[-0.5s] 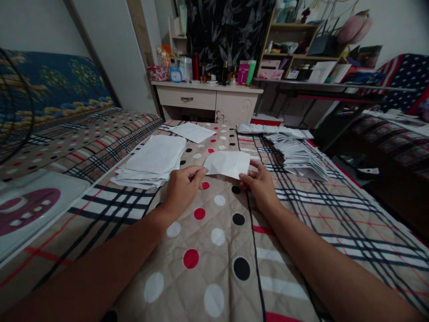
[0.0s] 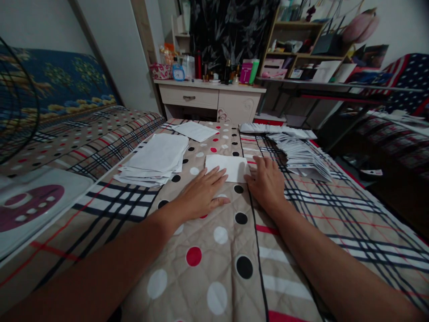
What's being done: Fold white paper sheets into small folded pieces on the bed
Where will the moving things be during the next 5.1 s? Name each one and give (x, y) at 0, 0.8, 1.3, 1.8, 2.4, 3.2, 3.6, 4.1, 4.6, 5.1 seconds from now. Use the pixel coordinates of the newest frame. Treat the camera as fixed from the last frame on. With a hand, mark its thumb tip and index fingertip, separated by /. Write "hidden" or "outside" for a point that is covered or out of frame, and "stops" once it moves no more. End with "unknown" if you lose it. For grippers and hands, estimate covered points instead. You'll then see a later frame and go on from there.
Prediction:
white paper sheet: (226, 168) (229, 168) (224, 170) (229, 166) (229, 168) (218, 174) (219, 188) (237, 168) (232, 167) (231, 170)
left hand: (229, 201)/(230, 177) (238, 179)/(230, 172) (207, 165)/(207, 156) (200, 166)/(212, 155) (214, 174)/(221, 179) (210, 146)/(204, 146) (217, 155)/(213, 152) (232, 184)/(241, 174) (222, 180)/(224, 182) (222, 178)/(221, 172)
right hand: (247, 173)/(250, 158) (234, 181)/(240, 166) (235, 183)/(238, 166) (243, 180)/(233, 175) (245, 179)/(235, 173) (249, 168)/(242, 161) (235, 180)/(228, 177) (251, 168)/(242, 167) (239, 180)/(237, 181) (237, 179)/(240, 180)

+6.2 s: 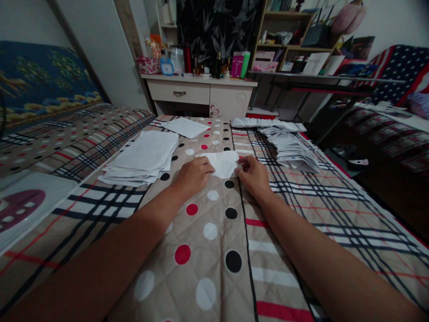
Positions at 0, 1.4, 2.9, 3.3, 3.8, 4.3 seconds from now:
white paper sheet: (222, 164) (223, 164) (228, 162) (226, 157) (225, 149) (223, 157)
left hand: (209, 172)/(215, 174) (218, 180)/(223, 180) (223, 180)/(226, 180) (218, 169)/(217, 175) (227, 173)/(222, 179) (212, 159)/(205, 168)
right hand: (240, 169)/(238, 162) (231, 167)/(237, 166) (240, 164)/(251, 151) (234, 159)/(238, 159) (223, 158)/(228, 161) (217, 166)/(223, 168)

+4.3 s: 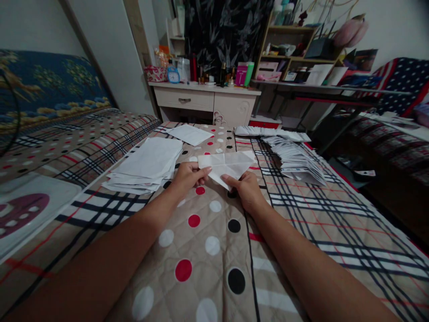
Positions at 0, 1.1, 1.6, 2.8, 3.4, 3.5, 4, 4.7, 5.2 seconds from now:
white paper sheet: (227, 167) (226, 162) (226, 188) (221, 175) (221, 174) (221, 174) (217, 175) (214, 172) (217, 178)
left hand: (215, 169)/(208, 177) (218, 174)/(214, 181) (216, 173)/(211, 178) (216, 193)/(219, 171) (212, 186)/(218, 174) (211, 184)/(218, 175) (209, 174)/(210, 172) (213, 189)/(221, 191) (208, 195)/(201, 194)
right hand: (221, 177)/(226, 178) (239, 165)/(244, 173) (238, 164)/(235, 168) (233, 172)/(237, 176) (234, 171)/(237, 175) (235, 171)/(237, 175) (231, 170)/(234, 168) (227, 188)/(216, 173) (233, 194)/(229, 186)

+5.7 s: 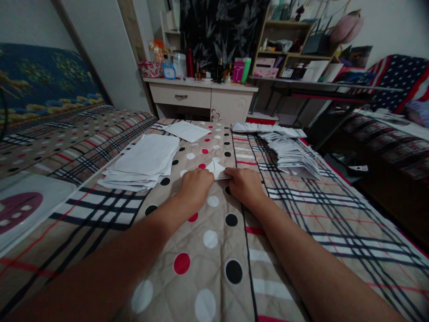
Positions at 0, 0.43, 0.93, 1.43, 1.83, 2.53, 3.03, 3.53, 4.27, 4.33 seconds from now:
white paper sheet: (217, 170) (219, 169) (217, 185) (216, 185) (217, 184) (216, 188) (216, 180) (211, 166) (204, 175) (205, 176)
left hand: (203, 179)/(209, 181) (208, 161)/(207, 157) (203, 178)/(207, 176) unknown
right hand: (233, 180)/(227, 176) (234, 161)/(236, 168) (233, 177)/(230, 176) (231, 174)/(231, 181) (226, 172)/(225, 175) (220, 175)/(226, 182) (231, 173)/(234, 178) (226, 167)/(231, 173) (213, 179)/(221, 180) (213, 179)/(221, 181)

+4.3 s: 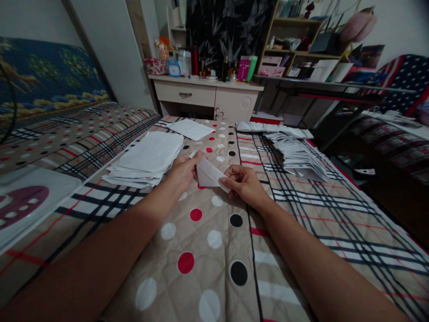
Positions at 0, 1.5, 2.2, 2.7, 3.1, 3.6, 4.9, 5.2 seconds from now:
white paper sheet: (210, 174) (221, 180) (231, 175) (227, 172) (221, 166) (223, 175) (220, 182) (220, 183)
left hand: (205, 150)/(202, 154) (217, 165)/(224, 150) (215, 177)/(228, 175) (219, 180)/(217, 179) (223, 172)/(214, 169) (228, 179)/(221, 174) (224, 169)/(220, 173) (221, 163)/(219, 175)
right hand: (218, 178)/(226, 181) (222, 178)/(229, 184) (231, 172)/(236, 179) (236, 173)/(240, 176) (230, 164)/(229, 172) (227, 168)/(229, 162) (225, 169)/(227, 171) (224, 171)/(227, 168)

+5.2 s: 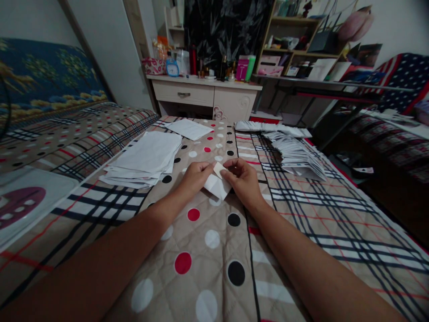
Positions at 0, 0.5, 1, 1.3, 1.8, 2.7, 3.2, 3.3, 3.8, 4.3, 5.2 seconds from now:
white paper sheet: (218, 182) (218, 190) (227, 190) (226, 166) (219, 177) (221, 176) (221, 179) (221, 180) (221, 182) (222, 183) (218, 182)
left hand: (219, 163)/(217, 174) (221, 171)/(212, 182) (230, 182)/(221, 184) (219, 172)/(218, 166) (215, 171)/(217, 165) (219, 173)/(221, 159) (217, 170)/(220, 169) (217, 169)/(220, 170) (218, 169)/(222, 170) (220, 171)/(223, 172) (222, 164)/(220, 166)
right hand: (222, 170)/(225, 167) (219, 170)/(224, 173) (237, 157)/(235, 175) (230, 163)/(226, 164) (221, 172)/(223, 171) (223, 170)/(228, 177) (223, 167)/(233, 178) (223, 168)/(233, 179) (223, 170)/(230, 180) stops

